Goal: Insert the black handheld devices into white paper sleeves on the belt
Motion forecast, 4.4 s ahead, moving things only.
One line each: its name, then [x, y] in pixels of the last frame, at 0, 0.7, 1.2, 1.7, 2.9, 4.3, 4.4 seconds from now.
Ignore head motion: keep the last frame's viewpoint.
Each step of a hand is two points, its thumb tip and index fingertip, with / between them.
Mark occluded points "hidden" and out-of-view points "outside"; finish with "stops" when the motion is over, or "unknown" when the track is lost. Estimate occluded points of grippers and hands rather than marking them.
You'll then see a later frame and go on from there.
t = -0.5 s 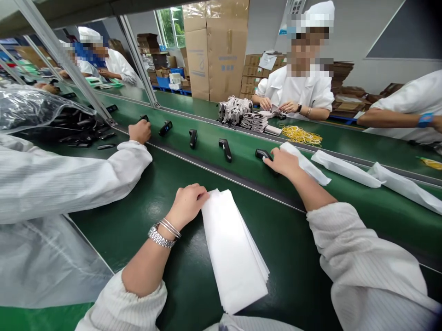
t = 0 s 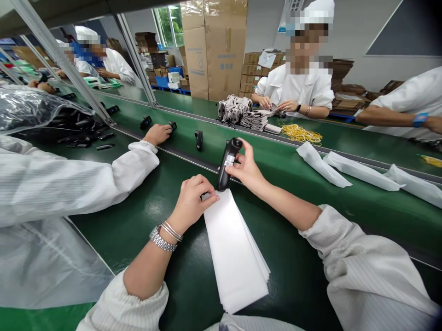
black handheld device: [207, 142] [207, 142] [246, 148] [216, 173] hidden hidden hidden
black handheld device: [199, 140] [199, 140] [199, 140] [199, 140] [230, 160] hidden hidden
white paper sleeve: [233, 250] [265, 167] [400, 179] stops
white paper sleeve: hidden [233, 251] [233, 251] [221, 239] [326, 164] stops
white paper sleeve: hidden hidden hidden hidden [235, 250] [222, 240] [222, 233]
left hand: [217, 195]/[213, 198] [211, 196]/[205, 197] [212, 191]/[214, 195] [215, 189]/[214, 191] [214, 193]/[213, 196] [208, 183]/[208, 187] [208, 183]/[207, 188]
right hand: [225, 167]/[238, 140] [246, 148]/[248, 153] [242, 156]/[249, 141] [215, 181]/[214, 166] [227, 162]/[238, 138] [208, 180]/[206, 186] [207, 184]/[206, 186]

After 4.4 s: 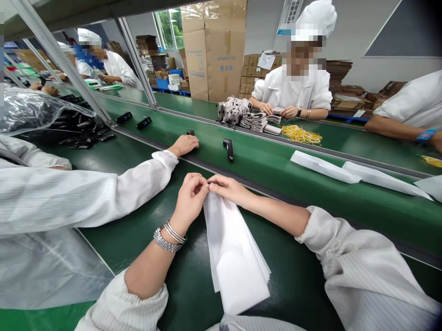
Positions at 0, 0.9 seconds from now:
white paper sleeve: [222, 234] [251, 181]
right hand: [207, 186]/[207, 188] [231, 156]/[230, 162]

